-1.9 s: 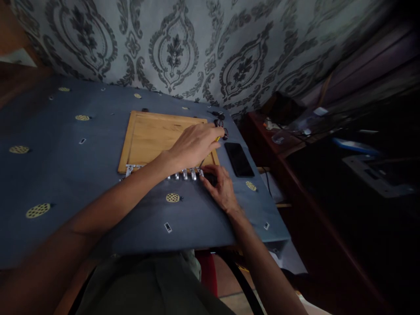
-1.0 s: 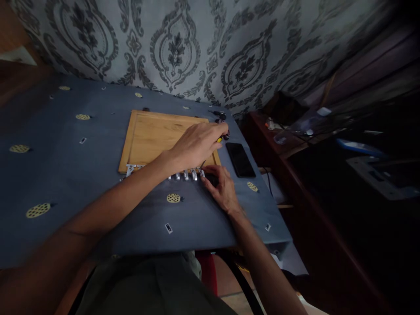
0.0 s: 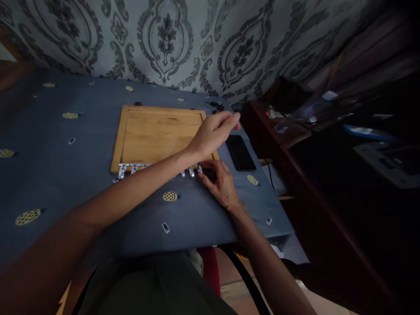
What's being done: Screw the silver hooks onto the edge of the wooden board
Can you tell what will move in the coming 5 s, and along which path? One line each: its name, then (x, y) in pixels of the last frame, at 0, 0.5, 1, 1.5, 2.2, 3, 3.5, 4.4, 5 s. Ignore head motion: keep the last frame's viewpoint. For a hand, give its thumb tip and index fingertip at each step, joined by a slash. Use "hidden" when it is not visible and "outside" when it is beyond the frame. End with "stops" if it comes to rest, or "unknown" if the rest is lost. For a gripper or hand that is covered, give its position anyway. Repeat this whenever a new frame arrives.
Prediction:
yellow and black screwdriver: (206, 150) (203, 158) (201, 157) (202, 157) (203, 155) (203, 155) (202, 155) (163, 143) (164, 143)
left hand: (239, 113)/(237, 132) (240, 125)/(244, 135) (241, 108)/(239, 126) (235, 117)/(233, 129) (245, 124)/(243, 133) (233, 112)/(228, 130) (240, 113)/(234, 130) (188, 162)/(188, 167) (186, 161)/(188, 168)

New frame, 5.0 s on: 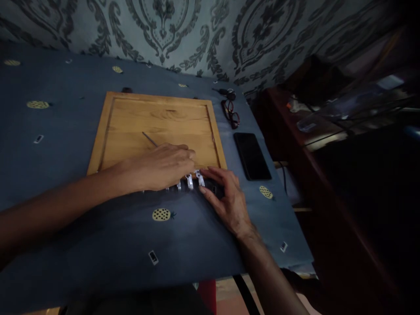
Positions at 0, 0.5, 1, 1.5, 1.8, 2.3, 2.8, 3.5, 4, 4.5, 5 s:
yellow and black screwdriver: (155, 144) (156, 143) (156, 143) (200, 139) (208, 127) (221, 137) (225, 139) (234, 139) (242, 145) (242, 141) (223, 146)
left hand: (183, 169)/(184, 177) (185, 168)/(185, 177) (184, 169)/(185, 178) (236, 131)/(232, 142) (255, 97)/(254, 126) (266, 111)/(262, 138) (270, 119)/(263, 140) (280, 131)/(281, 142) (295, 142)/(287, 157) (285, 149)/(283, 159) (286, 38)/(334, 75)

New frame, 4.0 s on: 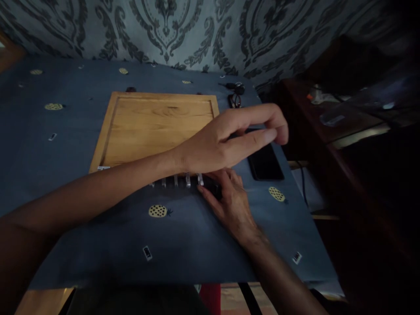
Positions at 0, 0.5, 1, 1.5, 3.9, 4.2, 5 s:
yellow and black screwdriver: (234, 136) (236, 132) (210, 136) (194, 152) (215, 130) (222, 131) (218, 128)
left hand: (293, 129)/(286, 147) (283, 138)/(281, 150) outside/(335, 39) (249, 84)/(258, 103) (246, 118)/(252, 130) (265, 126)/(266, 138) (267, 98)/(249, 131)

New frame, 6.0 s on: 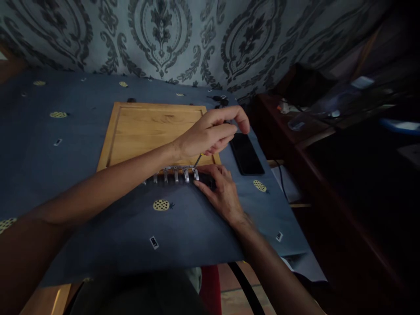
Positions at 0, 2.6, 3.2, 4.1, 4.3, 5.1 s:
yellow and black screwdriver: (201, 156) outside (59, 161) stops
left hand: (236, 126)/(245, 129) (38, 183)/(73, 176) (87, 131)/(97, 136) (131, 152)/(131, 152) (161, 188)/(161, 191) (196, 162)/(196, 167)
right hand: (193, 180)/(195, 170) (135, 211)/(129, 213) (136, 204)/(131, 206) (147, 196)/(142, 187) (161, 199)/(158, 190) (197, 181)/(196, 178)

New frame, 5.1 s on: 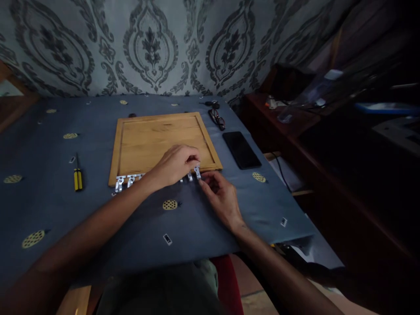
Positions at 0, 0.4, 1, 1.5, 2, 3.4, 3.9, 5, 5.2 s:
right hand: (200, 180)/(200, 177) (200, 179)/(200, 178) (198, 178)/(200, 178) (199, 179)/(200, 178) (197, 178)/(200, 179) (198, 179)/(199, 181) (198, 179)/(199, 181) (197, 173)/(199, 173) (196, 172)/(198, 173)

